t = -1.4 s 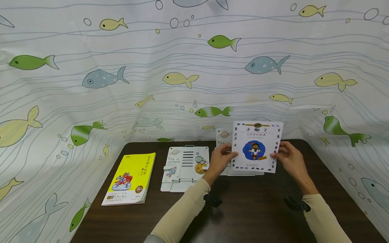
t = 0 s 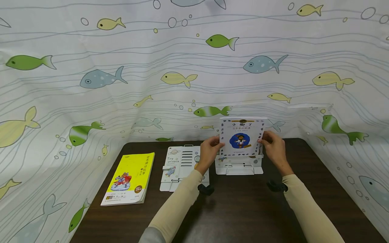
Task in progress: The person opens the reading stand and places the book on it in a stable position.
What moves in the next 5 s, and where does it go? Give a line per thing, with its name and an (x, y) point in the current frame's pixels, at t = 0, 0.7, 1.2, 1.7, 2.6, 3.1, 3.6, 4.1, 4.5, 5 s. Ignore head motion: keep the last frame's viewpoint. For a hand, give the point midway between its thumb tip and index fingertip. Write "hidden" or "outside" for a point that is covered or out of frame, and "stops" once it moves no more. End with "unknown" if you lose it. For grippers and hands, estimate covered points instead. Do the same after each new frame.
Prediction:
white picture book with blue circle: (242, 138) (240, 143) (240, 146) stops
left hand: (221, 142) (218, 147) (218, 149) (218, 149) (208, 148) (189, 164) (167, 184) (167, 190) stops
right hand: (258, 139) (257, 144) (258, 147) (257, 148) (256, 147) (221, 165) (194, 187) (194, 190) stops

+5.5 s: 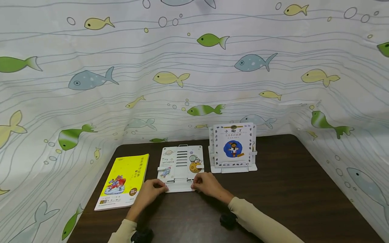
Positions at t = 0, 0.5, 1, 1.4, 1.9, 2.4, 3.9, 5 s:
white folding reading stand with space cartoons: (181, 167) (181, 167) (181, 166) (179, 163) (177, 161) (176, 162) (164, 166) (164, 166)
left hand: (162, 189) (153, 168) (155, 165) (152, 162) (151, 159) (150, 158) (150, 142) (151, 166)
right hand: (190, 186) (199, 169) (197, 168) (196, 165) (198, 161) (196, 154) (152, 182) (152, 178)

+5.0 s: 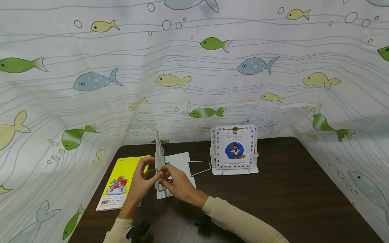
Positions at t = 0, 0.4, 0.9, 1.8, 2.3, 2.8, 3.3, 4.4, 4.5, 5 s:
white folding reading stand with space cartoons: (167, 167) (166, 168) (169, 168) (173, 166) (180, 159) stops
left hand: (153, 167) (151, 165) (146, 166) (142, 157) (151, 142) stops
right hand: (155, 178) (167, 155) (175, 134) (184, 135) (195, 134) (198, 133) (181, 190) (182, 201) (181, 199) (182, 172)

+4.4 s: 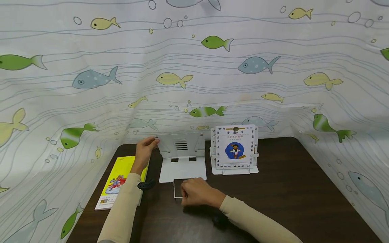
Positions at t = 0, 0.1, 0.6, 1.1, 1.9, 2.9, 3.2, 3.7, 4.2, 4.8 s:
white folding reading stand with space cartoons: (182, 157) (182, 157) (181, 156) (181, 157) (181, 159) (183, 159) (183, 159) (181, 160) (182, 164) (184, 166)
left hand: (154, 140) (154, 140) (154, 141) (154, 143) (153, 148) (153, 149) (152, 149) (151, 155) (160, 171) (188, 179)
right hand: (181, 201) (181, 198) (181, 172) (183, 168) (184, 165) (204, 147) (201, 148) (200, 141) (195, 134) (183, 134)

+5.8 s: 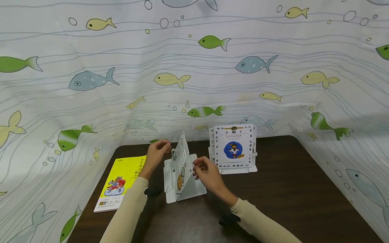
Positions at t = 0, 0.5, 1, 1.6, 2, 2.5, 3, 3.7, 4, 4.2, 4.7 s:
white folding reading stand with space cartoons: (183, 169) (182, 168) (182, 167) (183, 155) stops
yellow book: (122, 183) (122, 183) (122, 183) (122, 183) (122, 183) (122, 183) (122, 183) (125, 181) (126, 181) (129, 182) (130, 180)
left hand: (167, 144) (173, 144) (168, 146) (159, 147) (159, 149) (155, 148) (136, 161) (108, 183) (105, 185) (108, 184) (111, 181)
right hand: (191, 167) (181, 184) (188, 177) (199, 151) (199, 146) (200, 144) (179, 169) (149, 184) stops

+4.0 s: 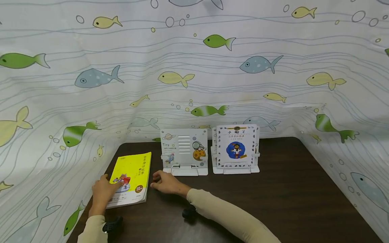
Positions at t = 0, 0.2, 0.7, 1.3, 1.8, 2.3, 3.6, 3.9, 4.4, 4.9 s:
yellow book: (129, 178) (132, 179) (133, 177) (134, 174) (141, 168) (152, 156) (180, 131) (181, 131) (181, 134) (178, 132)
left hand: (108, 181) (111, 181) (114, 178) (115, 174) (119, 167) (132, 160) (161, 136) (162, 135) (162, 136) (159, 135)
right hand: (148, 183) (146, 184) (149, 183) (148, 178) (157, 172) (171, 161) (197, 138) (197, 137) (196, 139) (195, 144)

